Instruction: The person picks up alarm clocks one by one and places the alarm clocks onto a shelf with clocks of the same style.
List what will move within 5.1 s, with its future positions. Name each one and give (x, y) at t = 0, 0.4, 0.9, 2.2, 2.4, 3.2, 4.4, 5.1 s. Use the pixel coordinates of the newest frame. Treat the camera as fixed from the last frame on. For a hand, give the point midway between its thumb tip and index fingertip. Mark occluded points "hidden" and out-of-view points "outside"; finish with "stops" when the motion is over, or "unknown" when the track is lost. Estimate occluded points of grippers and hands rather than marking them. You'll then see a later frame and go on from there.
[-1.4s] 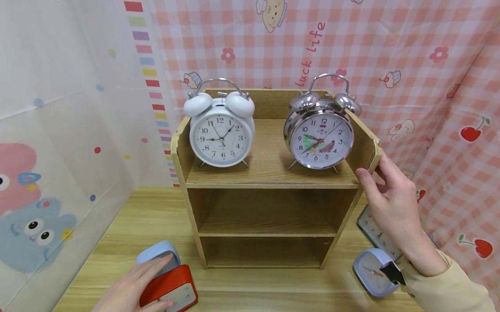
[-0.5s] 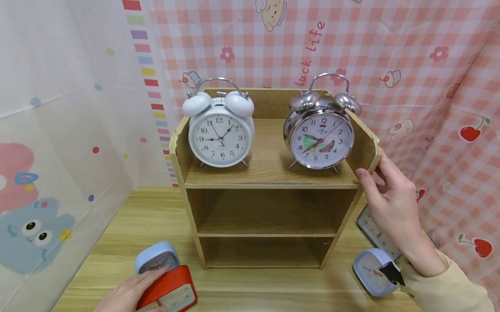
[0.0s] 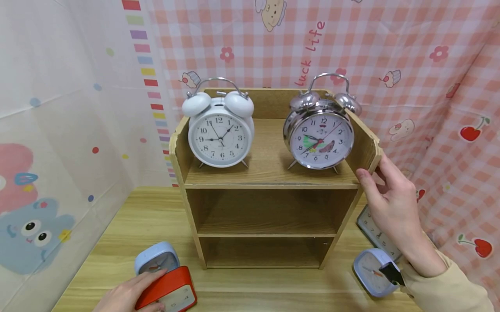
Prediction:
red rectangular alarm clock: (166, 294) (168, 295) (181, 291) (233, 251) (240, 242) (242, 220) (240, 214) (237, 212)
left hand: (170, 280) (173, 283) (187, 281) (238, 249) (243, 240) (245, 218) (246, 210) (246, 204)

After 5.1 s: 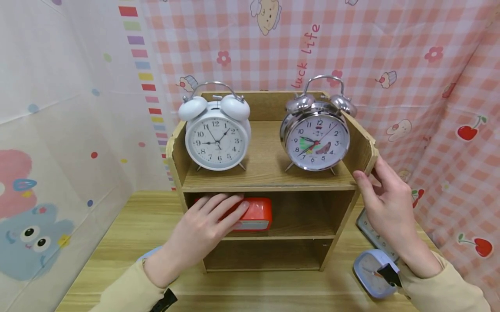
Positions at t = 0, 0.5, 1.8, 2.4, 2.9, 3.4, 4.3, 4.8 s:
left hand: (244, 207) (237, 204) (232, 200) (231, 200) (235, 205) (220, 221) (165, 187) (168, 160)
right hand: (350, 162) (350, 162) (350, 161) (350, 161) (350, 162) (351, 163) (376, 160) (378, 174)

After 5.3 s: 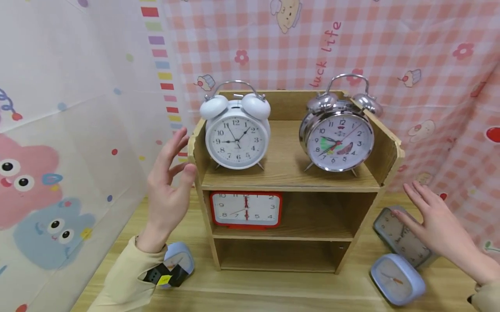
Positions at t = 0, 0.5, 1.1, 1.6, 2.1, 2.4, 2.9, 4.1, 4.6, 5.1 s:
gray rectangular alarm clock: (405, 238) (405, 238) (404, 237) (402, 238) (402, 237) (403, 236) (409, 223) (435, 220) (436, 236) (419, 245)
right hand: (392, 194) (395, 211) (401, 219) (402, 223) (402, 223) (403, 220) (412, 212) (444, 213) (444, 231) (428, 242)

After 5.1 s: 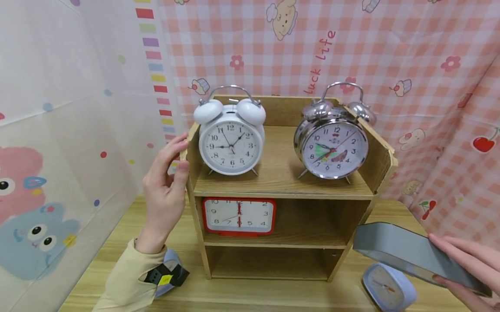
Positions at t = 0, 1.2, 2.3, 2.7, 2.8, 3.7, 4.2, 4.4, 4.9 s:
gray rectangular alarm clock: (419, 257) (359, 250) (324, 227) (322, 224) (322, 224) (320, 224) (319, 222) stops
right hand: (421, 250) (361, 253) (325, 224) (321, 221) (321, 220) (317, 218) stops

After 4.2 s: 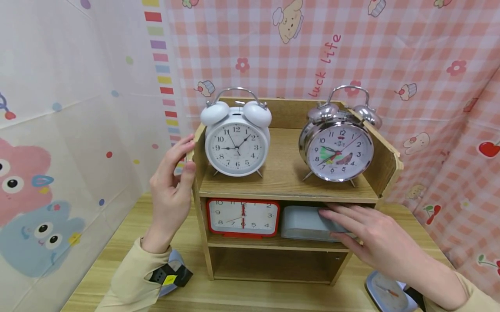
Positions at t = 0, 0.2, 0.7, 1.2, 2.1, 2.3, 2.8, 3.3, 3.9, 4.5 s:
right hand: (320, 220) (320, 220) (322, 220) (317, 221) (316, 216) (315, 215) (315, 216) (312, 215) (322, 243) (369, 250)

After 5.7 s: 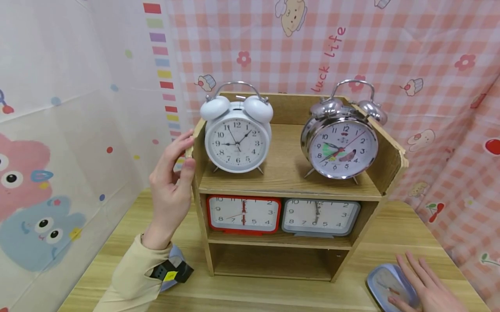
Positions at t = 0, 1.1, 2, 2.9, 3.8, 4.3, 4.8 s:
small light blue square alarm clock: (394, 289) (392, 289) (380, 290) (350, 289) (308, 286) (285, 284) (263, 273)
right hand: (384, 269) (386, 278) (364, 277) (344, 280) (305, 282) (283, 281) (260, 271)

